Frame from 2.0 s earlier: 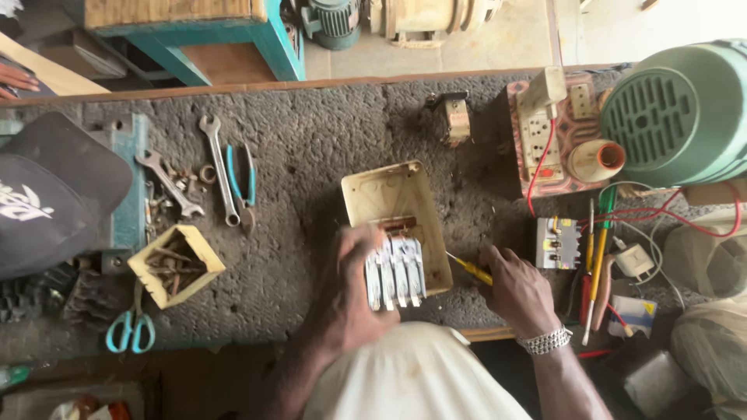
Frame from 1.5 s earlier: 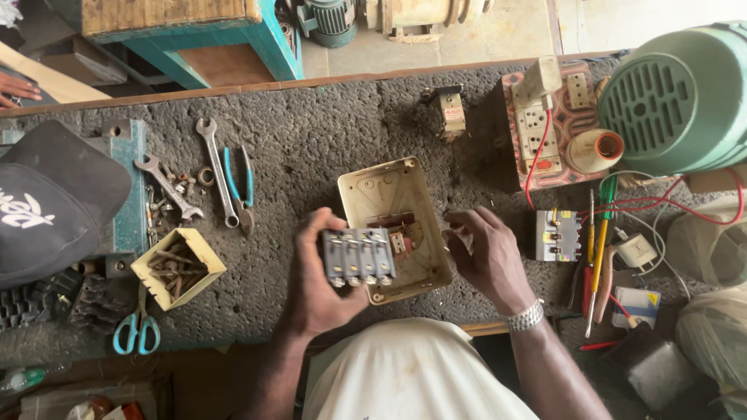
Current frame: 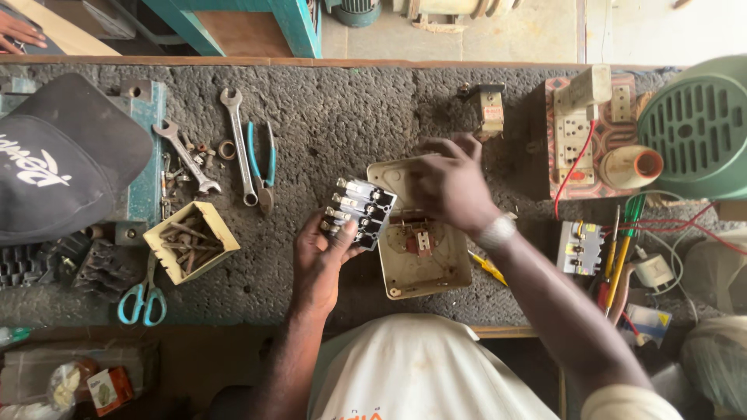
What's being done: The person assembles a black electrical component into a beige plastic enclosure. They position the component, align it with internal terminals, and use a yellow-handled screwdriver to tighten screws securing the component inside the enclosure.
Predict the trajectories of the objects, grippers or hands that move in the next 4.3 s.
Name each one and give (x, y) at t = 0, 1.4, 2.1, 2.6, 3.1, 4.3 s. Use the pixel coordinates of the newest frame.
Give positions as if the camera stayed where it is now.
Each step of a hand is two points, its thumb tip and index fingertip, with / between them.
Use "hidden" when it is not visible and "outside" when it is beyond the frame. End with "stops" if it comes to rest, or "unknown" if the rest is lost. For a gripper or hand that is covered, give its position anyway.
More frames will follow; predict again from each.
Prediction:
black terminal block component: (358, 212) (419, 178) (418, 176) (427, 173) (418, 177) (407, 190)
left hand: (350, 224)/(349, 211) (408, 195)/(406, 173) (405, 190)/(405, 170) (404, 162)/(403, 172) (398, 174)/(396, 172) (394, 196)/(392, 176)
right hand: (421, 191)/(414, 176) (426, 224)/(424, 219) (408, 221)/(402, 207) (408, 230)/(421, 227) (406, 216)/(411, 222) (392, 216)/(400, 232)

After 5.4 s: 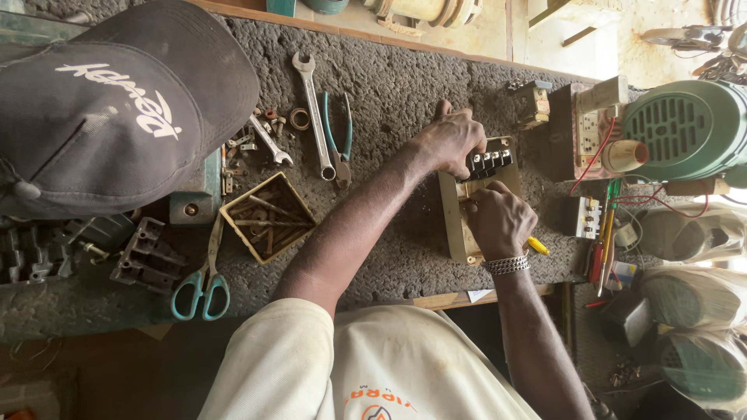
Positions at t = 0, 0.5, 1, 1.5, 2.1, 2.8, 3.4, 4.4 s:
black terminal block component: (489, 162) (489, 175) (491, 179) (486, 183) (490, 183) (492, 179) (486, 182) (489, 188)
left hand: (465, 182)/(482, 155) (464, 189)/(481, 162) (461, 192)/(472, 174) (458, 189)/(474, 168) (453, 193)/(473, 160) (481, 181)/(479, 158) (471, 189)/(467, 164) (471, 190)/(458, 172)
right hand: (468, 206)/(475, 206) (469, 205)/(472, 203) (473, 204)/(476, 201) (625, 177)/(619, 185) (551, 152)/(543, 146) (481, 167)/(471, 157) (475, 173)/(466, 170) (466, 183)/(459, 181)

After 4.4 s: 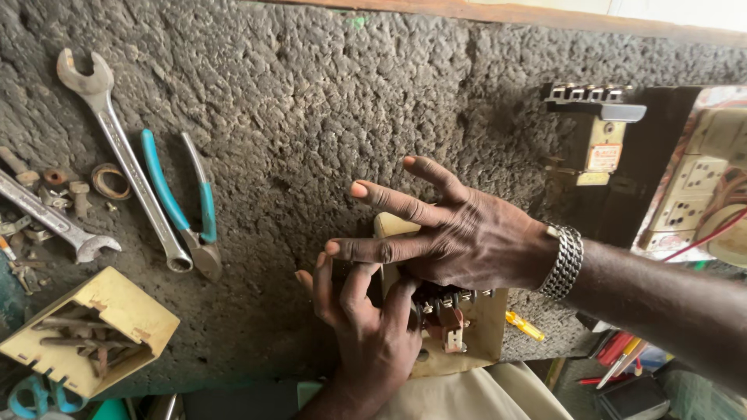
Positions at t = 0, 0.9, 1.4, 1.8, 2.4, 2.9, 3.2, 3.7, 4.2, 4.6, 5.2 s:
left hand: (421, 290)/(399, 265) (411, 293)/(411, 271) (416, 293)/(417, 274) stops
right hand: (415, 274)/(403, 273) (410, 280)/(353, 265) (422, 271)/(418, 271) (416, 276)/(408, 274) (420, 281)/(407, 276) (418, 265)/(387, 275) (415, 268)/(386, 272) (412, 271)/(391, 260) (420, 273)/(377, 266) (416, 268)/(393, 266) (412, 268)/(413, 262)

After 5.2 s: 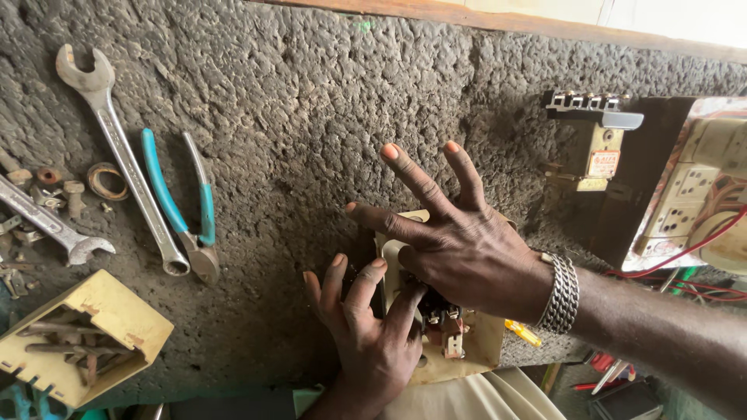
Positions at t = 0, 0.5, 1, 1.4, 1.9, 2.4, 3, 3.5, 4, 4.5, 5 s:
black terminal block component: (440, 309) (440, 310) (438, 309) (437, 308) (433, 301) (435, 301) (437, 303) (445, 303) (428, 293) (428, 296) (434, 301)
left hand: (414, 309)/(421, 280) (420, 308)/(421, 286) (413, 306)/(419, 287) (411, 304)/(417, 284) (421, 299)/(416, 268) (415, 297)/(421, 285) (431, 302)/(408, 292) (421, 301)/(400, 289) (423, 301)/(408, 287) stops
right hand: (410, 274)/(411, 268) (415, 274)/(423, 274) (412, 279)/(410, 275) (415, 276)/(428, 282) (422, 277)/(423, 278) (417, 276)/(411, 278) (411, 269)/(382, 274) (410, 281)/(364, 264) (439, 299)/(433, 270) (423, 278)/(413, 266) (423, 271)/(416, 266)

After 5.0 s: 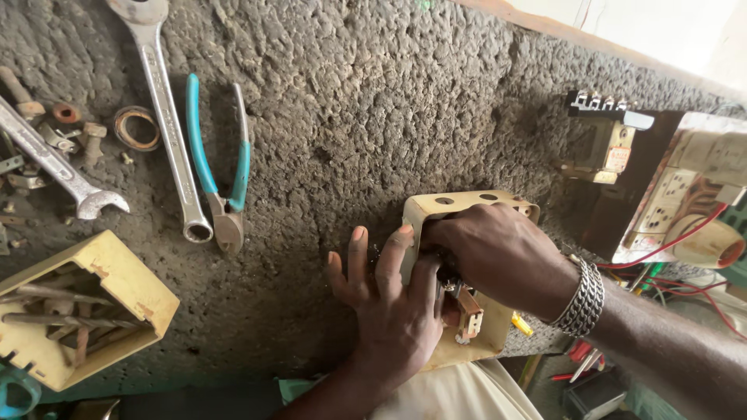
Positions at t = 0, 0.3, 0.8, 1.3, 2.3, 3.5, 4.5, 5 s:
black terminal block component: (449, 281) (456, 285) (459, 283) (460, 277) (459, 276) (441, 279) (490, 259) (499, 263)
beige plastic enclosure: (462, 280) (464, 278) (463, 277) (465, 272) (460, 274) (439, 275) (470, 262) (463, 255)
left hand: (434, 283)/(431, 264) (439, 292)/(444, 265) (446, 294)/(446, 262) (469, 293)/(447, 263) (434, 281)/(447, 241) (415, 282)/(451, 225) (473, 274)/(504, 238) (489, 284)/(503, 247)
right hand: (441, 251)/(432, 247) (436, 253)/(429, 244) (441, 254)/(434, 248) (456, 255)/(434, 235) (478, 275)/(459, 225) (477, 248)/(455, 234) (531, 358)/(534, 340) (597, 333)/(615, 326)

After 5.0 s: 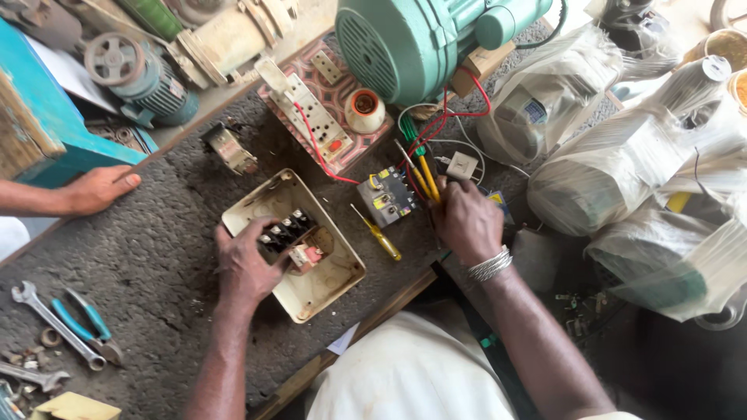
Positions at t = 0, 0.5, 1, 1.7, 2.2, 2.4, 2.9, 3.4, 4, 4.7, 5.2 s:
black terminal block component: (286, 232) (287, 232) (285, 235) (273, 243) stops
red-handled screwdriver with yellow shaft: (420, 181) (436, 209) (521, 249) (335, 364) (318, 350) (310, 338) (318, 333) (318, 334) (310, 334) (312, 329) (313, 328)
left hand: (299, 249)/(276, 222) (289, 250)/(272, 222) (287, 261)/(266, 230) (266, 272)/(256, 237) (261, 273)/(250, 242) (262, 270)/(249, 242) (261, 271)/(248, 244) (262, 270)/(250, 244) (264, 268)/(253, 241) stops
right hand: (432, 201)/(441, 183) (405, 161)/(420, 166) (510, 232)/(492, 233) (330, 383)/(337, 353) (317, 368)/(314, 346) (310, 356)/(309, 331) (312, 351)/(319, 327) (313, 351)/(320, 327) (312, 349)/(313, 335) (314, 347)/(311, 326) (314, 345)/(310, 326)

